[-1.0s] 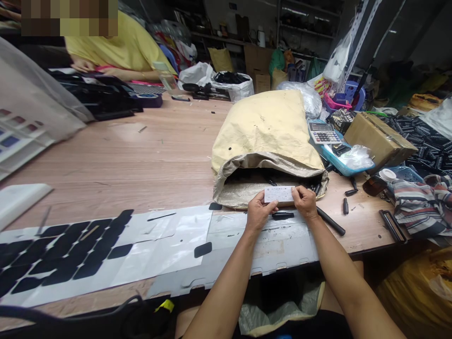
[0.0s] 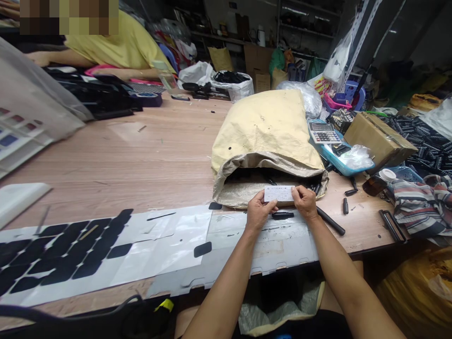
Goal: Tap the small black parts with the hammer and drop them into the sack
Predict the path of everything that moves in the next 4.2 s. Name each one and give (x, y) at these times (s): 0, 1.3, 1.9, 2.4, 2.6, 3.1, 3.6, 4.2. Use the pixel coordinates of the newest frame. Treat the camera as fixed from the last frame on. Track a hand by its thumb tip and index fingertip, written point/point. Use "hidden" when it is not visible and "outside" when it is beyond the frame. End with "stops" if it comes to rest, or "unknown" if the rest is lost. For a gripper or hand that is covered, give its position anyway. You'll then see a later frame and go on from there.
small white paper card: (279, 193) (280, 193) (352, 197) stops
small hammer with black grip: (321, 214) (321, 214) (321, 214) (319, 211) (321, 217) (310, 254) (305, 254) (320, 214)
small black oblong part: (283, 216) (283, 216) (283, 216) (284, 216) (285, 222) stops
left hand: (278, 199)/(274, 191) (277, 200)/(273, 188) (276, 198)/(272, 187) (281, 219)/(283, 212) (282, 225)/(283, 220) (284, 228)/(284, 224) (283, 229)/(284, 226) (284, 227)/(280, 228)
right hand: (293, 187)/(293, 196) (295, 186)/(296, 195) (368, 199)/(369, 208) (323, 219)/(324, 216) (323, 227)/(325, 224) (313, 263)/(308, 247) (310, 263)/(305, 244) (323, 224)/(322, 214)

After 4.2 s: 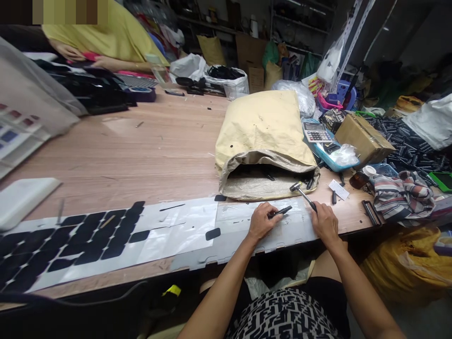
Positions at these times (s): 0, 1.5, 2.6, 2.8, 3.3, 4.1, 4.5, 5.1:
small hammer with black grip: (311, 202) (310, 202) (309, 200) (310, 205) (298, 231) (309, 207) stops
left hand: (280, 215)/(278, 215) (271, 178)/(267, 181) (278, 213)/(277, 210) (278, 215)/(278, 211) (279, 213)/(280, 211) (279, 213)/(280, 210) (282, 216)/(279, 219) (286, 269)/(287, 261)
right hand: (314, 211)/(313, 204) (312, 209)/(311, 203) (311, 207)/(311, 201) (313, 212)/(310, 205) (304, 238)/(299, 229) (312, 214)/(311, 207) stops

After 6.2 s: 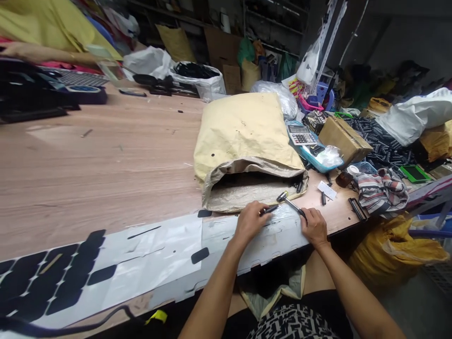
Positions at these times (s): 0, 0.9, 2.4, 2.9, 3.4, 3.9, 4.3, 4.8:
small hammer with black grip: (299, 211) (297, 234) (301, 211) (301, 212) (300, 212) (300, 212) (301, 211) (293, 238)
small black oblong part: (269, 209) (272, 221) (274, 225) hidden hidden hidden hidden hidden
small black oblong part: hidden hidden hidden hidden hidden (270, 201) (272, 219) (272, 218)
left hand: (268, 212)/(267, 208) (273, 223)/(273, 219) (276, 228)/(275, 230) (286, 263)/(285, 255) (256, 180)/(258, 178) (273, 203)/(272, 202) (277, 223)/(277, 216) (275, 222)/(274, 220)
right hand: (303, 216)/(302, 209) (303, 238)/(298, 232) (305, 217)/(303, 210) (305, 218)/(303, 210) (305, 218)/(303, 210) (305, 217)/(303, 210) (304, 216)/(303, 208) (298, 241)/(291, 233)

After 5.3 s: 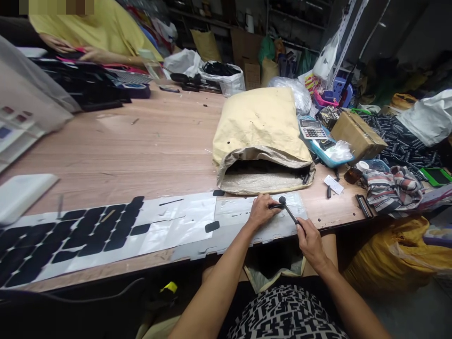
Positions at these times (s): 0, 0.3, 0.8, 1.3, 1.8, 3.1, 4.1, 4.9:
small hammer with black grip: (295, 221) (301, 217) (304, 203) (304, 205) (304, 204) (297, 233) (305, 199) (304, 198)
left hand: (280, 209)/(281, 206) (279, 209)/(280, 206) (280, 211)/(278, 209) (281, 263)/(285, 249) (261, 174)/(263, 170) (280, 218)/(279, 216) (280, 219)/(279, 216) (276, 205)/(274, 197)
right hand: (299, 226)/(295, 219) (305, 220)/(301, 214) (306, 208)/(306, 202) (307, 208)/(307, 202) (307, 209)/(306, 202) (302, 238)/(296, 229) (309, 203)/(308, 197) (308, 204)/(307, 197)

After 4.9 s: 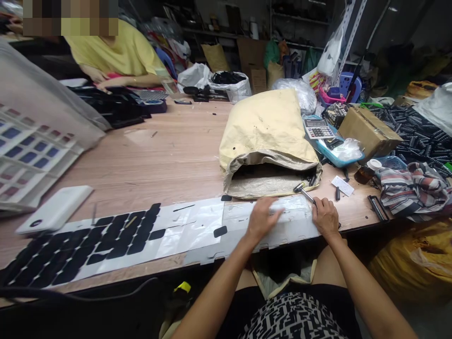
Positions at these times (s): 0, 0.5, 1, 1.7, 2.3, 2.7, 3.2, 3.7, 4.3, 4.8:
small hammer with black grip: (311, 201) (312, 202) (311, 201) (311, 213) (304, 231) (312, 226) (312, 201) stops
small black oblong part: hidden hidden (282, 203) (288, 211) (283, 213) (285, 213) (286, 216) hidden hidden hidden
left hand: (282, 209)/(279, 200) (255, 173)/(256, 174) (278, 205)/(276, 201) (288, 216)/(286, 212) (286, 216)/(285, 215) (285, 217)/(284, 215) (287, 220)/(284, 219) (292, 254)/(292, 242) (281, 174)/(278, 175) (274, 198)/(275, 195)
right hand: (316, 206)/(315, 200) (315, 207)/(314, 200) (315, 207)/(314, 201) (316, 219)/(311, 211) (309, 236)/(303, 227) (315, 231)/(310, 223) (315, 206)/(315, 200) stops

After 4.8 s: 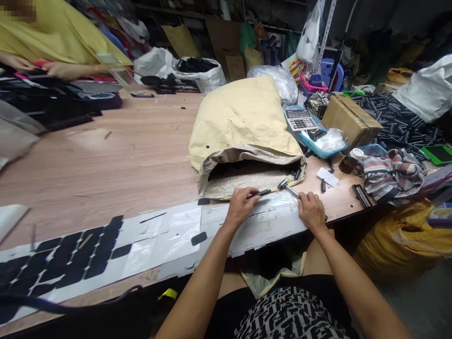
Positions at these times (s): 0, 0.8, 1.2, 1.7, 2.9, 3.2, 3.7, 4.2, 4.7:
small hammer with black grip: (297, 196) (290, 219) (288, 226) (298, 198) (295, 191) stops
small black oblong part: (260, 193) (266, 211) (267, 211) (267, 212) hidden hidden hidden hidden hidden
small black oblong part: hidden hidden hidden hidden hidden hidden (258, 189) (260, 196) (275, 214)
left hand: (258, 195)/(259, 192) (269, 214)/(267, 210) (268, 214)/(266, 212) (268, 215)/(266, 212) (252, 181)/(250, 177) (247, 164)/(242, 168) (257, 191)/(262, 186) (261, 200)/(258, 198) (275, 219)/(272, 214)
right hand: (301, 201)/(300, 195) (295, 221)/(289, 215) (291, 230)/(285, 221) (302, 204)/(299, 196) (299, 197)/(298, 190) stops

